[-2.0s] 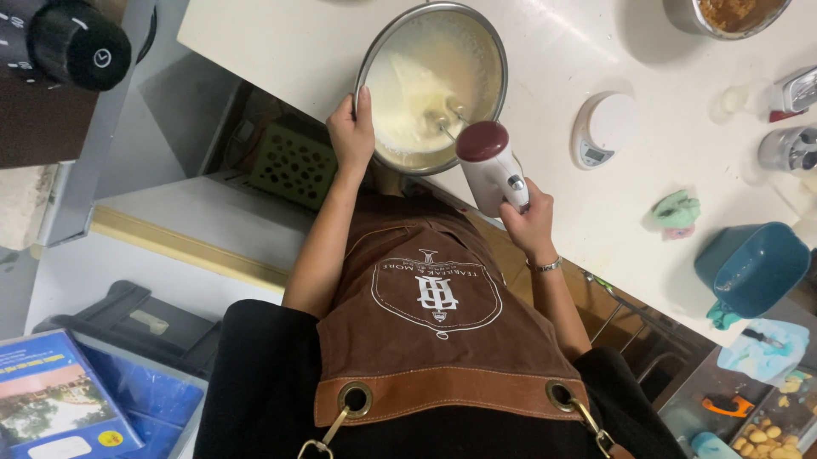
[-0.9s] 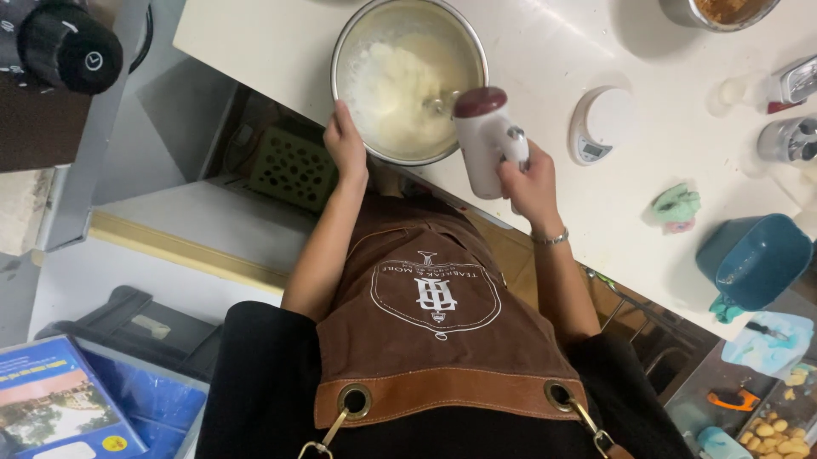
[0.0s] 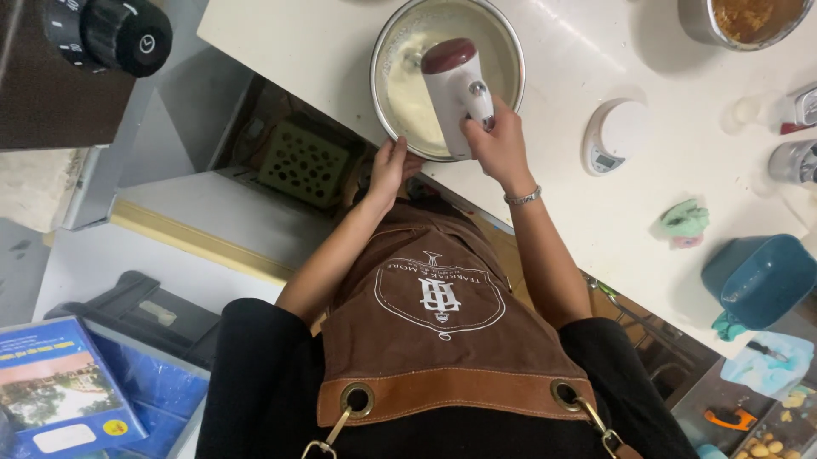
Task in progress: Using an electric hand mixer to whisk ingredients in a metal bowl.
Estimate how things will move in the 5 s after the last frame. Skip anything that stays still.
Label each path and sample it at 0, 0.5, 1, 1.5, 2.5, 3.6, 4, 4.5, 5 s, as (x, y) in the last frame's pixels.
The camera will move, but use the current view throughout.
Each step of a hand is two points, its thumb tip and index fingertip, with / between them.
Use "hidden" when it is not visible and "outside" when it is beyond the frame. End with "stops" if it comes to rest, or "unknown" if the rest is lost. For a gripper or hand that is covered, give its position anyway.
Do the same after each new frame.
steel mixing bowl of pale cream: (447, 79) (451, 78) (456, 77) (466, 74) (455, 79) (572, 108) stops
white and maroon electric hand mixer: (458, 94) (468, 95) (471, 95) (477, 104) (469, 94) (490, 115) (504, 121) (503, 124) (480, 117)
yellow and maroon frozen dough bag: hidden hidden hidden hidden hidden outside outside (584, 13) (658, 198)
left hand: (402, 137)/(413, 141) (403, 137)/(415, 142) (406, 140)/(415, 142) (410, 142)/(420, 143) (410, 141)/(421, 143) outside outside (489, 49)/(540, 30) (571, 204)/(587, 195)
right hand: (467, 122)/(470, 114) (474, 124)/(476, 115) (478, 123)/(480, 113) (484, 129)/(487, 117) (477, 123)/(479, 105) (466, 157)/(484, 134) (477, 166)/(501, 140) (473, 172)/(499, 141) (623, 250)/(650, 210)

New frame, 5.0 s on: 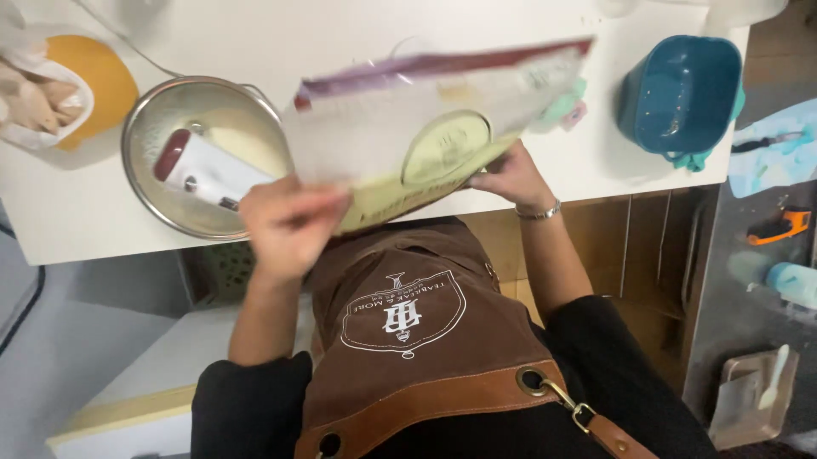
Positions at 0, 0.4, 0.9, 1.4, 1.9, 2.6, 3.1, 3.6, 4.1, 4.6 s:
steel mixing bowl of pale cream: (207, 157) (207, 157) (207, 157) (207, 157) (207, 157) (207, 157) (207, 157) (221, 195) (265, 171) (265, 174)
white and maroon electric hand mixer: (211, 173) (211, 173) (211, 173) (211, 173) (211, 173) (211, 173) (211, 173) (282, 186) (280, 180) (290, 245)
yellow and maroon frozen dough bag: (428, 134) (464, 110) (418, 93) (374, 116) outside outside outside stops
left hand: (336, 202)/(337, 188) (409, 180)/(407, 157) (384, 152)/(376, 128) (363, 128)/(352, 103) (368, 69)/(353, 41) (405, 205)/(411, 184) (240, 240)/(218, 234) (264, 219)/(265, 210) (297, 193)/(300, 186) (287, 187)/(288, 180)
right hand: (463, 185)/(465, 131) (489, 161)/(488, 142) (492, 110)/(523, 63) (411, 135)/(404, 90) outside outside (308, 203)/(307, 189) (321, 187)/(319, 180) (299, 169)/(303, 167) (292, 237)/(312, 232)

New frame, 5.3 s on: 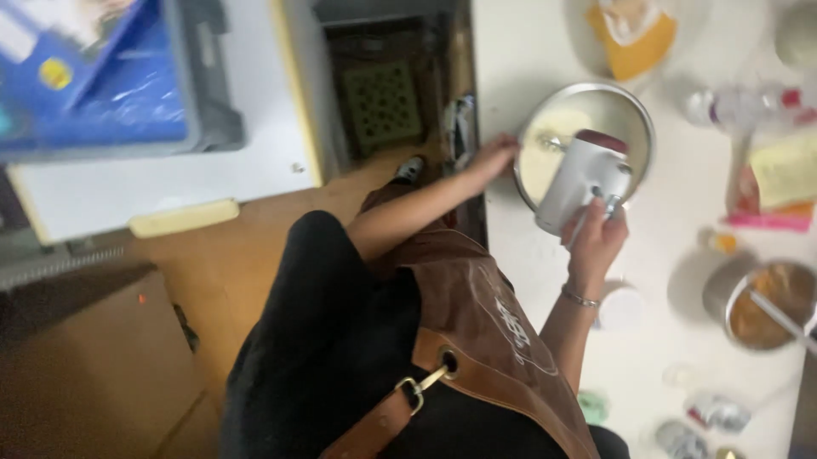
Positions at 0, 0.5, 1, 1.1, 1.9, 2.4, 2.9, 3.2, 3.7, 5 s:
steel mixing bowl of pale cream: (583, 152) (593, 144) (603, 148) (606, 148) (616, 155) (621, 158) (623, 160) (628, 168) (621, 182) (627, 194)
white and maroon electric hand mixer: (586, 186) (607, 202) (641, 200) (637, 207) (641, 224) (653, 221) (624, 248) (625, 252) (655, 246) (645, 266)
left hand: (521, 147)/(523, 143) (526, 114)/(529, 123) (528, 118)/(525, 130) (530, 117)/(526, 131) (535, 126)/(524, 138) (531, 125)/(522, 137) (526, 120)/(522, 131) (530, 123)/(524, 137) (529, 131)/(525, 144) (532, 136)/(529, 148)
right hand: (598, 199)/(589, 204) (600, 229)/(588, 229) (632, 230)/(612, 228) (627, 240)/(605, 240) (626, 256)/(600, 256) (629, 251)/(601, 252) (595, 275)/(577, 266) (591, 277)/(575, 266) (618, 271)/(602, 261) (601, 286)/(591, 270)

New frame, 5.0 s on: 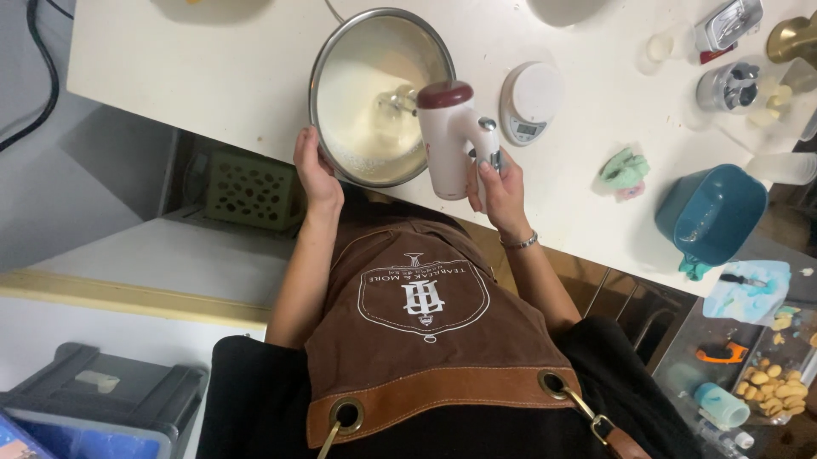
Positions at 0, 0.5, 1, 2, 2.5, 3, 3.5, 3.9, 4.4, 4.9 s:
white and maroon electric hand mixer: (454, 138) (452, 144) (454, 159) (457, 159) (463, 140) (462, 145) (458, 159) (467, 126) (457, 167) (464, 142)
right hand: (483, 159)/(470, 149) (482, 166)/(469, 158) (483, 179)/(471, 174) (489, 178)/(475, 178) (493, 161)/(481, 159) (492, 167)/(480, 166) (476, 192)/(476, 177) (485, 159)/(485, 152) (475, 201)/(473, 188) (481, 177)/(482, 168)

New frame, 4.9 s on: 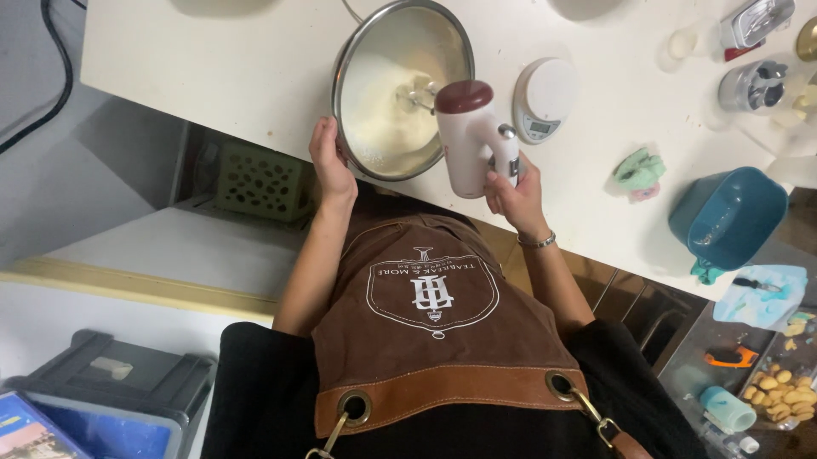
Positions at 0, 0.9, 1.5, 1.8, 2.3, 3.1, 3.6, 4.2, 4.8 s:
white and maroon electric hand mixer: (474, 136) (451, 169) (444, 173) (442, 175) (442, 175) (442, 175) (446, 165) stops
left hand: (329, 120)/(337, 136) (314, 74)/(320, 100) (318, 62)/(320, 96) stops
right hand: (490, 172)/(491, 163) (465, 212)/(467, 201) (456, 218)/(459, 207) (455, 218)/(458, 207) (455, 219)/(458, 206) (455, 218)/(459, 208) (457, 208)/(460, 201) stops

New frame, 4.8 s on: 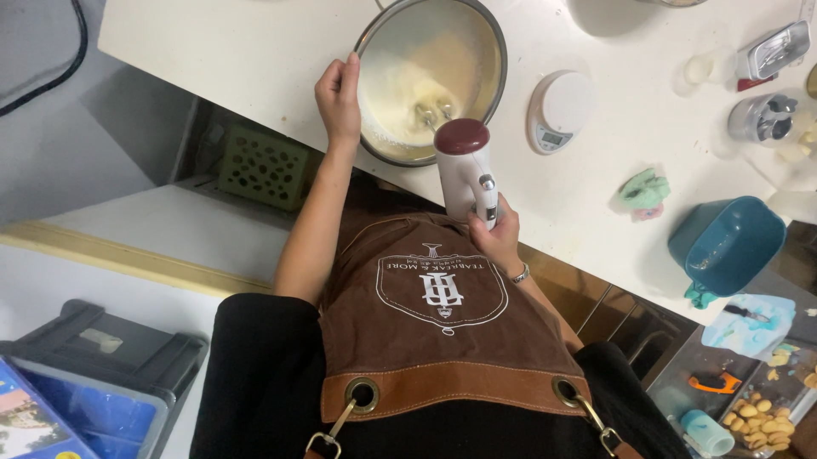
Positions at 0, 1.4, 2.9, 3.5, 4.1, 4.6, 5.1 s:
left hand: (351, 56)/(348, 93) (357, 56)/(352, 92) (365, 48)/(364, 84) (367, 47)/(364, 82) stops
right hand: (472, 215)/(476, 206) (472, 216)/(478, 206) (482, 201)/(488, 190) stops

